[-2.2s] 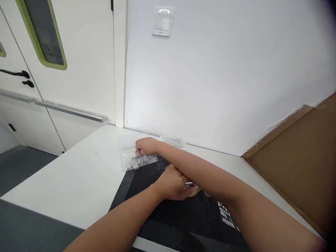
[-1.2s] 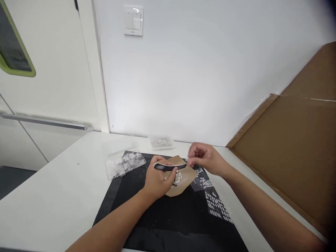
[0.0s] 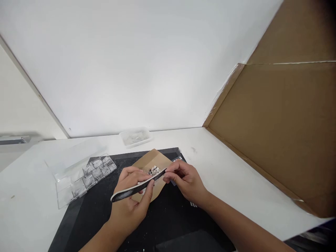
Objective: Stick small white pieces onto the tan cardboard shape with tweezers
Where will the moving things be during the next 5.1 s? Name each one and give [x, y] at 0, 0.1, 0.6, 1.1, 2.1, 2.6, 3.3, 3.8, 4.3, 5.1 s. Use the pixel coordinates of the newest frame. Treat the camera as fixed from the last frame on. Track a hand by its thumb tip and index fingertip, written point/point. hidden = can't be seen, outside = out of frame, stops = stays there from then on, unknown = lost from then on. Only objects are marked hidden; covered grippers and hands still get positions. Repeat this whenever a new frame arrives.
small white shell piece: [165, 172] [165, 172] [163, 172] [162, 171] [161, 168] [159, 172] [162, 169] [160, 171] stops

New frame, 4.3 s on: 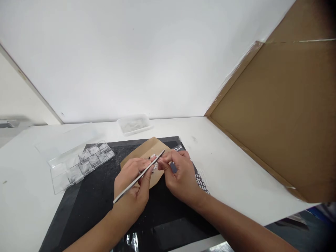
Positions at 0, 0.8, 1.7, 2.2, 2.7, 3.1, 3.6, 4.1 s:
curved black nail file: [139, 177] [141, 178] [140, 176] [138, 173] [141, 175] [139, 173] [134, 168] [132, 164]
small white shell piece: [159, 160] [158, 159] [157, 161] [157, 162] [162, 159] [169, 150] [198, 131] hidden
left hand: [152, 168]/[156, 165] [153, 167]/[157, 166] [151, 166]/[157, 162] [149, 165]/[152, 160] [152, 169]/[155, 162] [150, 167]/[153, 161] [146, 163]/[148, 159] [143, 160]/[144, 157]
right hand: [163, 156]/[165, 164] [163, 156]/[165, 163] [159, 159]/[161, 164] [159, 162]/[164, 163] [162, 158]/[165, 163] [171, 147]/[170, 149] [200, 130]/[198, 128] [195, 132]/[195, 136]

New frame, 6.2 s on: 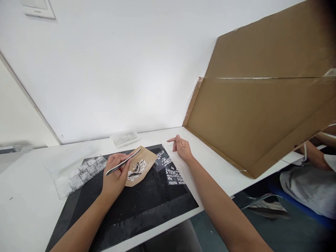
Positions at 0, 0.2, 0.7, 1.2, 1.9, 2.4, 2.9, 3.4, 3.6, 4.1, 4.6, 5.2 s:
curved black nail file: [123, 162] [123, 162] [126, 160] [127, 164] [126, 170] stops
clear compartment box with open lid: [80, 174] [80, 174] [80, 174] [80, 174] [80, 174] [80, 174] [81, 171] [79, 168] [79, 168] [92, 162] [94, 166] [93, 166]
left hand: [130, 160]/[131, 156] [130, 160]/[130, 157] [131, 160]/[132, 159] [125, 156]/[123, 153] [120, 161]/[125, 144] [131, 166]/[132, 148] [113, 168]/[93, 154] [99, 167]/[94, 163] [94, 168]/[94, 163] [103, 166]/[105, 153] [111, 169]/[108, 152] [87, 179]/[96, 169]
right hand: [177, 136]/[168, 142] [176, 136]/[167, 141] [173, 139]/[168, 143] [168, 142]/[166, 145] [159, 142]/[154, 131] [161, 133]/[138, 133] [138, 160]/[136, 145] [140, 157]/[139, 147] [140, 158]/[138, 148] [141, 158]/[138, 149] [141, 154]/[139, 148] [147, 152]/[142, 145]

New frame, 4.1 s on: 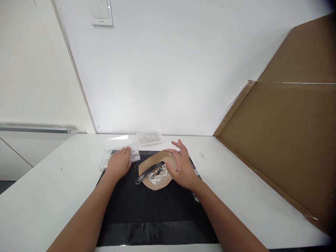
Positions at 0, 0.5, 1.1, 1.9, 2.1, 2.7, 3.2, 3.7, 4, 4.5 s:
left hand: [128, 160]/[131, 148] [136, 165]/[135, 148] [115, 169]/[123, 162] [113, 172]/[114, 176] [112, 171]/[114, 175] [113, 162]/[117, 161] [112, 161]/[115, 157] [104, 154]/[107, 153] [104, 160]/[103, 161] [105, 164]/[100, 166]
right hand: [167, 161]/[165, 151] [168, 158]/[166, 151] [174, 158]/[170, 149] [169, 161]/[166, 153] [165, 163]/[165, 155] [180, 157]/[192, 139] [177, 156]/[190, 142] [176, 155]/[170, 155] [174, 156]/[179, 143] [173, 157]/[178, 143]

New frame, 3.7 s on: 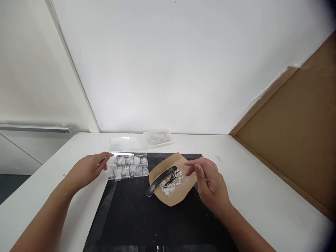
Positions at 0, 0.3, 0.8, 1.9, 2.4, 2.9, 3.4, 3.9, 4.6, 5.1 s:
left hand: [108, 160]/[112, 157] [109, 166]/[108, 166] [110, 170]/[104, 172] [110, 170]/[106, 173] [109, 171]/[106, 173] [109, 170]/[107, 173] [110, 169]/[107, 173] [109, 169]/[105, 173] [108, 171]/[104, 174] [108, 169]/[107, 170]
right hand: [196, 166]/[188, 165] [193, 167]/[198, 150] [191, 168]/[198, 150] [210, 157]/[184, 151] [212, 157]/[185, 150] [209, 157]/[182, 152] [209, 158]/[183, 152] [208, 159]/[183, 152] [205, 163]/[182, 154] [208, 165]/[182, 156]

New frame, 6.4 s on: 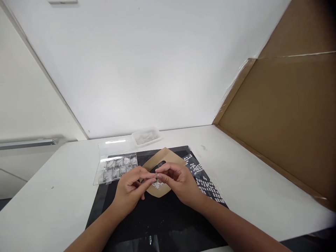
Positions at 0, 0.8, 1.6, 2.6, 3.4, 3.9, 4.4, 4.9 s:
small white shell piece: [156, 177] [156, 180] [155, 177] [163, 164] stops
left hand: [152, 181]/[156, 175] [151, 184]/[158, 179] [148, 183]/[153, 179] [97, 179]/[97, 178] [77, 183]/[75, 167] [118, 187]/[119, 175] [145, 166]/[145, 169] [150, 176]/[147, 174]
right hand: [158, 175]/[156, 173] [157, 184]/[153, 173] [158, 177]/[154, 172] [165, 164]/[166, 165] [165, 165]/[163, 161] [164, 165]/[162, 163] [167, 162]/[166, 164] [164, 165]/[165, 167]

